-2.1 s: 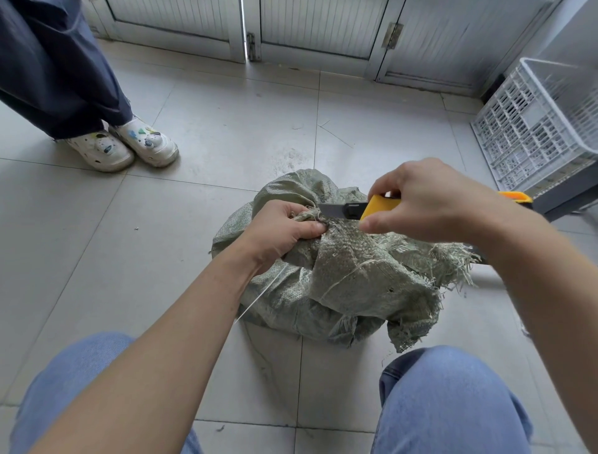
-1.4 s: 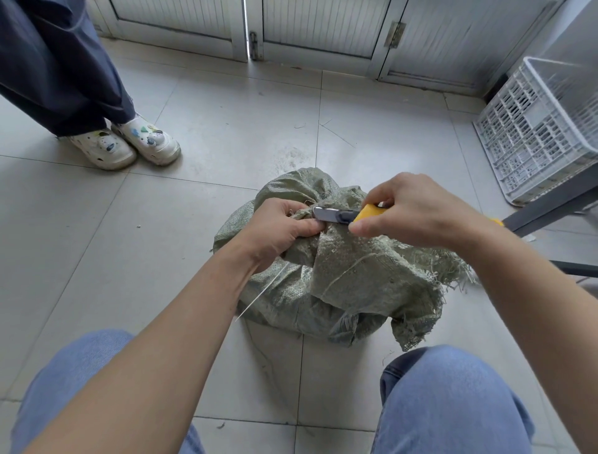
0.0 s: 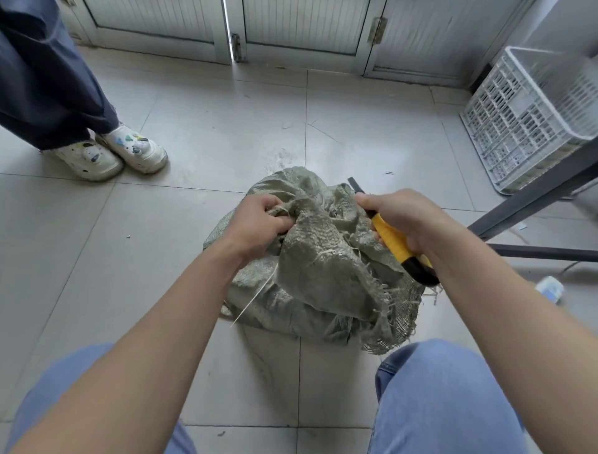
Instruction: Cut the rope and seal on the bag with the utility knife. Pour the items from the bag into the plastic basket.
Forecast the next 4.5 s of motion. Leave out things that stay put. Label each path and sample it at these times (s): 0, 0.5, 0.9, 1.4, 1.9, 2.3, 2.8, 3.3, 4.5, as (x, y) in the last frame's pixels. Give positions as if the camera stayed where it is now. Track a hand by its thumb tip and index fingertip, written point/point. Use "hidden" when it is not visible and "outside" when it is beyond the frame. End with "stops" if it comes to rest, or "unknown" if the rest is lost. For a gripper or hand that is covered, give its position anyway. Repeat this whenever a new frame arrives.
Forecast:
green woven sack: (308, 267) (307, 243) (321, 235) (333, 246) (326, 217) (382, 70) hidden hidden outside
yellow and black utility knife: (394, 239) (378, 227) (427, 291) (384, 375) (384, 375) (384, 375) (384, 375) (384, 375) hidden
left hand: (291, 220)/(294, 220) (253, 144)/(253, 136) (265, 122)/(262, 119) (296, 148)/(299, 145) (328, 149)/(338, 114) (363, 100)/(346, 104) outside unknown
right hand: (352, 200)/(363, 216) (349, 204)/(356, 206) (410, 278)/(413, 275) (390, 314)/(383, 314) (354, 169)/(341, 169) outside unknown

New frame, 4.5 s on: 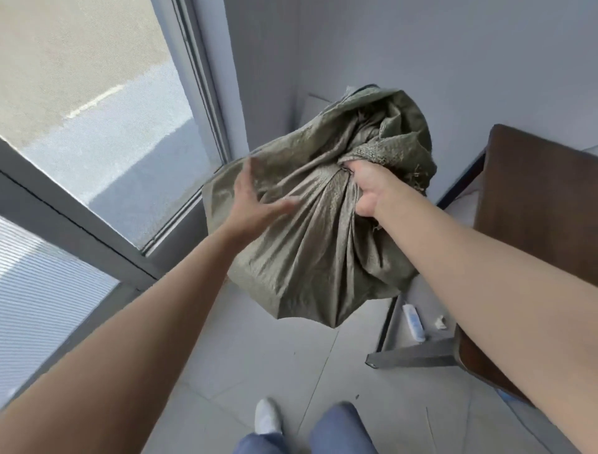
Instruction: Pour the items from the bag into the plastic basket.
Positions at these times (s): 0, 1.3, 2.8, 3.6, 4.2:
green woven sack: (318, 211) (310, 217) (306, 229) (307, 203) (311, 207)
left hand: (302, 202)/(250, 155) (306, 188)/(305, 189) (318, 175)/(319, 172) (295, 205)/(301, 174) (290, 217)/(300, 213)
right hand: (335, 161)/(315, 175) (324, 190)/(329, 198) (311, 202)/(320, 208) (328, 199)/(327, 204) (331, 243)/(329, 235)

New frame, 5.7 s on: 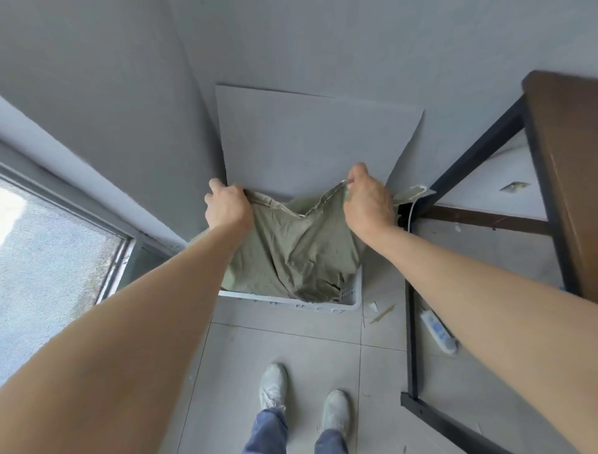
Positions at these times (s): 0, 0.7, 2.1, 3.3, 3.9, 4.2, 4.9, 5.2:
green woven sack: (294, 243) (283, 222) (270, 225) (251, 92) (272, 64) outside hidden outside
left hand: (229, 199)/(234, 195) (203, 177)/(210, 175) (273, 191)/(260, 112) outside outside unknown
right hand: (361, 190)/(353, 178) (336, 224)/(350, 202) (343, 56)/(339, 34) outside outside unknown

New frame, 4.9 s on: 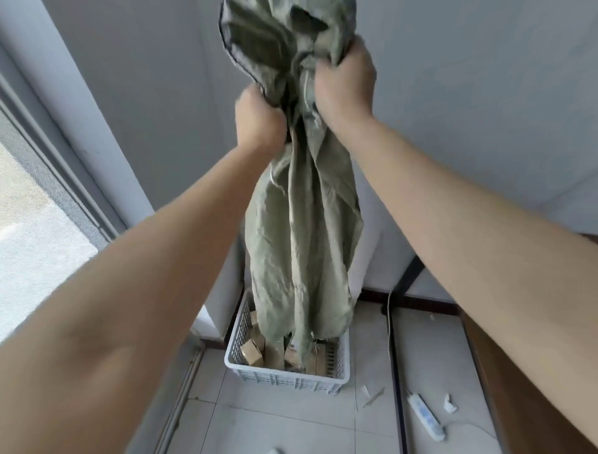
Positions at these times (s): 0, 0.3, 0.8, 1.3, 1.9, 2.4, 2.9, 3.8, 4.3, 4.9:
green woven sack: (301, 187) (299, 232) (294, 192) (287, 195) (299, 229) (300, 252) (292, 263) (272, 231) (277, 210) (279, 221)
left hand: (263, 108)/(271, 99) (273, 162)/(276, 163) (265, 114)/(273, 111) (272, 112)/(278, 104) (291, 118)/(299, 74) (306, 109)/(292, 110) (319, 181)/(304, 100) (311, 135)/(269, 140) (321, 161)/(270, 108) (270, 181)/(241, 150)
right hand: (322, 53)/(332, 47) (318, 143)/(320, 136) (319, 80)/(318, 72) (308, 95)/(305, 88) (312, 121)/(308, 115) (298, 92)/(331, 66) (321, 128)/(321, 136) (317, 140)/(309, 147) (275, 128)/(285, 148) (308, 175)/(309, 183)

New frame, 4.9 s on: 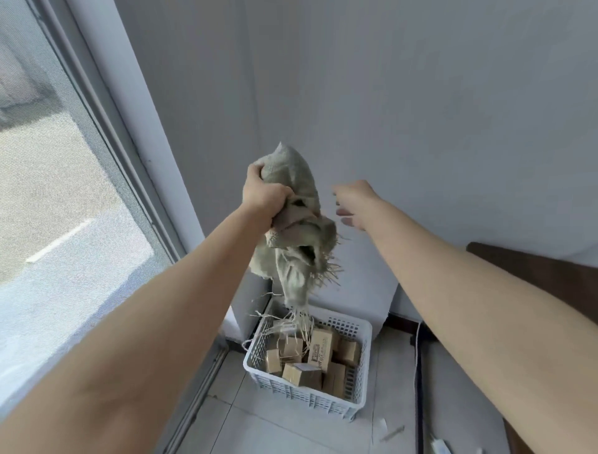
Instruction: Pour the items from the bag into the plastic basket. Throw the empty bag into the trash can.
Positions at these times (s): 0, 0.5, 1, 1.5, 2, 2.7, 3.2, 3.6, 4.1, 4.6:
green woven sack: (294, 229) (267, 249) (63, 453) hidden hidden hidden hidden hidden hidden hidden
left hand: (289, 193)/(268, 165) (272, 221)/(249, 233) (25, 414)/(50, 426) unknown
right hand: (326, 190)/(327, 198) (302, 236)/(300, 242) (94, 393)/(66, 442) unknown

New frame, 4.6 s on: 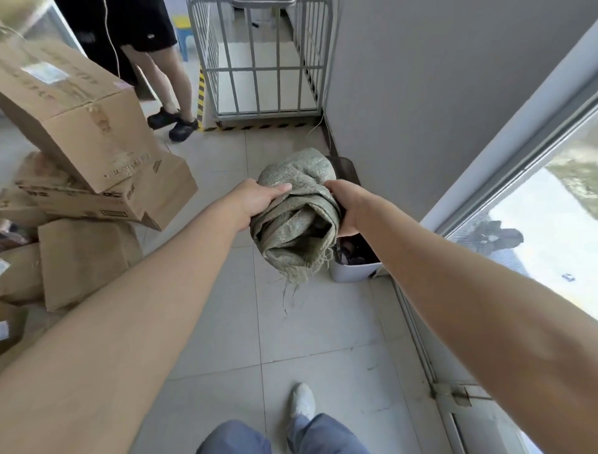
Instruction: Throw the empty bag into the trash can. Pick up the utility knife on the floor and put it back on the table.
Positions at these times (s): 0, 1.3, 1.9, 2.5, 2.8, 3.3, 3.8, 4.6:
green woven sack: (295, 213) (312, 166) (293, 226) (309, 243) (308, 237) (303, 220) (303, 220) hidden
left hand: (293, 185)/(285, 192) (315, 153)/(313, 159) (291, 221)/(302, 220) (303, 240)/(312, 241) (304, 233)/(311, 234) (311, 186)/(314, 192) (330, 142)/(333, 153) outside
right hand: (315, 188)/(299, 202) (326, 171)/(323, 176) (305, 230)/(301, 234) (313, 246)/(318, 251) (313, 245)/(309, 243) (310, 211)/(310, 214) (309, 174)/(315, 189) outside

